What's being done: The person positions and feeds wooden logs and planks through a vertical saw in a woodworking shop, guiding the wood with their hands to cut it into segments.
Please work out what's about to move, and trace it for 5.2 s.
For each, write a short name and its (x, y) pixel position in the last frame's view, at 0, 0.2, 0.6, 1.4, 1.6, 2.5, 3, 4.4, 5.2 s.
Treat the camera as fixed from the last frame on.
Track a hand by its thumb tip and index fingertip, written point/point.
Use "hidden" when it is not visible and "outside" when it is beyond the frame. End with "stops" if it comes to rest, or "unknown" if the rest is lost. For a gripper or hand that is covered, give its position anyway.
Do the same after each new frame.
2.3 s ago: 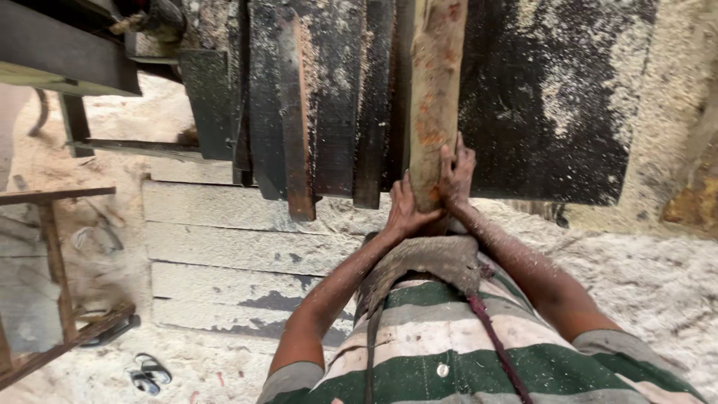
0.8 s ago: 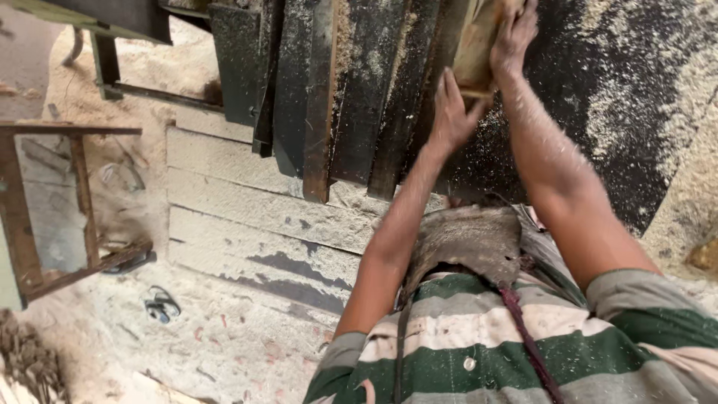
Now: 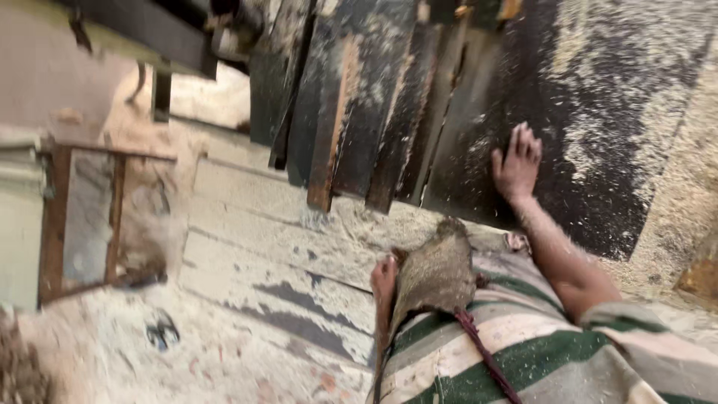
reddish-brown partly sawn log: (510, 9) (510, 9) (510, 9) (460, 238) (464, 231) (450, 157) (437, 127) hidden hidden
grey-brown bark log: (701, 273) (701, 273) (701, 273) (701, 273) (701, 273) (701, 273) (701, 273) outside (606, 183)
left hand: (389, 255)/(389, 255) (395, 272)/(392, 270) (412, 283)/(404, 268) (435, 324)/(423, 273) (431, 317)/(419, 266) (440, 216)/(429, 184) (426, 183)/(427, 156) (379, 323)/(366, 314) (541, 305)/(498, 263)
right hand: (496, 148)/(520, 123) (480, 165)/(500, 140) (501, 155)/(524, 145) (430, 237)/(483, 207) (433, 222)/(485, 198) (465, 154)/(489, 145) (453, 156)/(470, 144) (703, 278)/outside (505, 292)/(523, 278)

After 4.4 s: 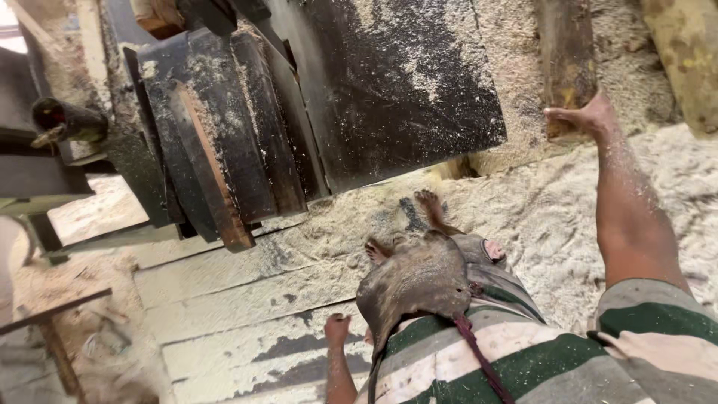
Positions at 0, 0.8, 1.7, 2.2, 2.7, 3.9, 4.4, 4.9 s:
grey-brown bark log: (568, 62) (404, 80) (378, 127) (348, 190) (341, 201) (294, 102) (290, 58) (290, 56)
left hand: (355, 307)/(342, 307) (454, 203)/(409, 193) (435, 210)/(435, 200) (430, 314)/(413, 290) (421, 311)/(412, 295) (378, 203)/(368, 195) (365, 140)/(326, 144) (343, 104)/(321, 122)
right hand: (547, 109)/(604, 78) (421, 211)/(433, 192) (405, 191)/(433, 162) (401, 292)/(418, 255) (389, 292)/(409, 259) (346, 186)/(366, 153) (320, 125)/(338, 94) (326, 77)/(341, 69)

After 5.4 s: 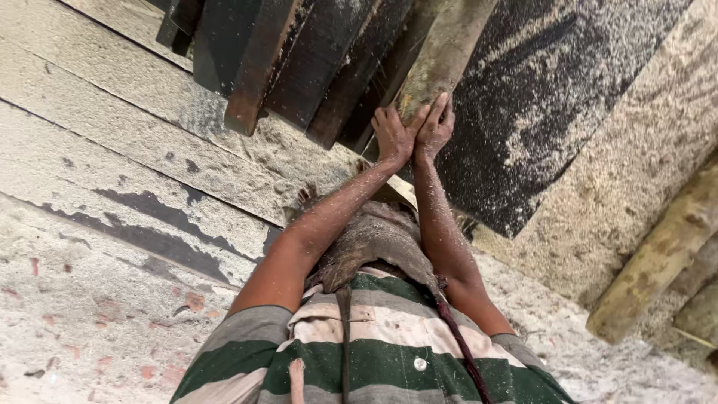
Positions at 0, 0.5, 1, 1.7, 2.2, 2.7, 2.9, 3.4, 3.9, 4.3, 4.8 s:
grey-brown bark log: (447, 56) (472, 23) (497, 2) (481, 40) (437, 169) (353, 212) (331, 219) (327, 201) (333, 177) (344, 152) (355, 128)
left hand: (428, 112)/(394, 105) (452, 69)/(403, 62) (357, 178)/(349, 177) (301, 239)/(297, 238) (292, 260)/(287, 253) (294, 327)/(285, 274) (280, 347)/(270, 293) (276, 318)/(273, 268) (292, 276)/(273, 221) (323, 217)/(306, 160) (342, 165)/(318, 127)
right hand: (445, 96)/(449, 91) (473, 53)/(475, 53) outside (506, 195)/(531, 203) (421, 162)/(467, 161) (315, 252)/(358, 242) (309, 272)/(341, 253) (308, 246)/(339, 228) (325, 207)/(349, 195) (360, 143)/(375, 139) (363, 129)/(382, 115)

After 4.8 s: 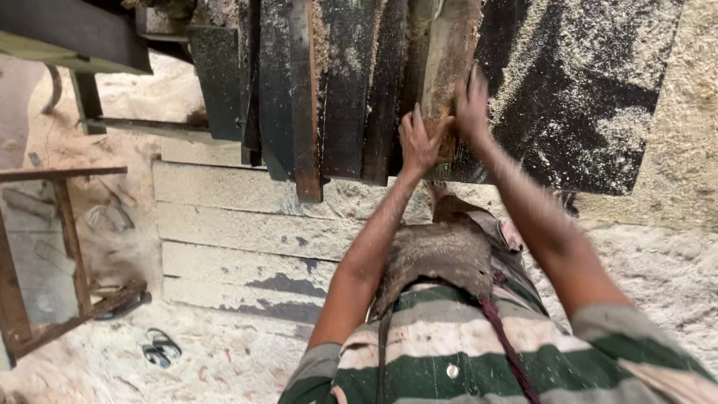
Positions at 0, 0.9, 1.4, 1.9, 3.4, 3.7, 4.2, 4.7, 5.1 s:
grey-brown bark log: (451, 70) (480, 21) outside outside (435, 75) (443, 68) (445, 65) (441, 40) (412, 5)
left hand: (450, 126)/(415, 107) (413, 200)/(413, 200) (379, 256)/(380, 260) (362, 233)/(353, 231) (431, 225)/(389, 183) (437, 184)/(395, 144) (437, 158)/(400, 113) (404, 115)/(403, 94) (381, 43)/(379, 15)
right hand: (457, 85)/(470, 64) outside/(494, 5) (460, 74)/(484, 46) (478, 114)/(476, 111) (399, 164)/(445, 135) (401, 137)/(441, 115) (403, 106)/(452, 80) (399, 81)/(446, 67) (435, 134)/(454, 97)

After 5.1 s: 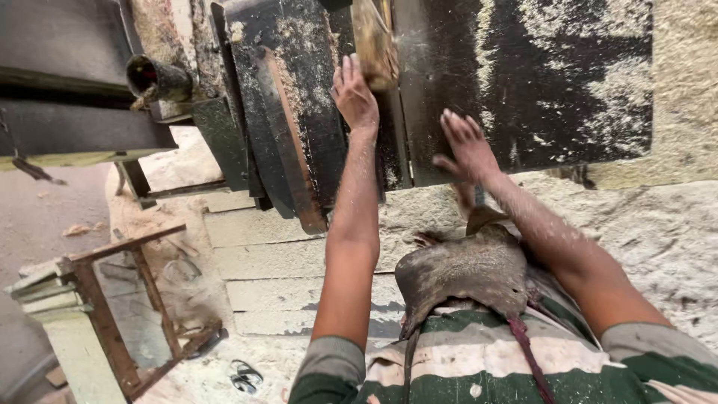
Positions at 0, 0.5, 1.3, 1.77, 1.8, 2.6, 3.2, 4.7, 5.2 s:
knobby yellowish log: hidden hidden outside outside outside (594, 47) (655, 6) (507, 140) (504, 155)
left hand: (362, 78)/(352, 55) (401, 253)/(389, 242) (409, 276)/(399, 271) (437, 264)/(432, 257) (441, 268)/(435, 259) (458, 284)/(447, 283) (414, 225)/(408, 228) (516, 288)/(506, 258) (517, 315)/(507, 287)
right hand: (434, 152)/(445, 111) (598, 98)/(649, 73) outside (657, 133)/outside (641, 138)/outside (548, 86)/(646, 45) (602, 128)/(681, 93) (494, 270)/(536, 227) (494, 293)/(532, 252)

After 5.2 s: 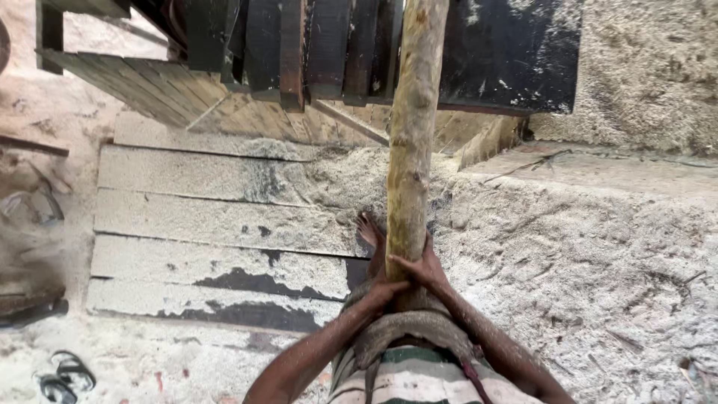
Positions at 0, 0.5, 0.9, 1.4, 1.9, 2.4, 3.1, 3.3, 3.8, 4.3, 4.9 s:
knobby yellowish log: (413, 140) (391, 127) (385, 127) (381, 109) (375, 63) (371, 39) (367, 18) (371, 25) (374, 8) outside outside
left hand: (412, 284)/(406, 263) (404, 265)/(392, 245) (397, 259)/(380, 234) (391, 234)/(379, 219) (384, 184)/(369, 173) (385, 149)/(353, 136) (384, 78)/(347, 88) (387, 81)/(349, 92) (390, 50)/(356, 66) (357, 135)/(349, 132) (337, 241)/(337, 244)
right hand: (395, 262)/(428, 230) (385, 242)/(418, 211) (377, 232)/(404, 200) (374, 212)/(403, 181) (361, 160)/(391, 128) (358, 114)/(386, 92) (382, 57)/(394, 60) (395, 69)/(392, 68) (398, 39)/(396, 35) outside outside

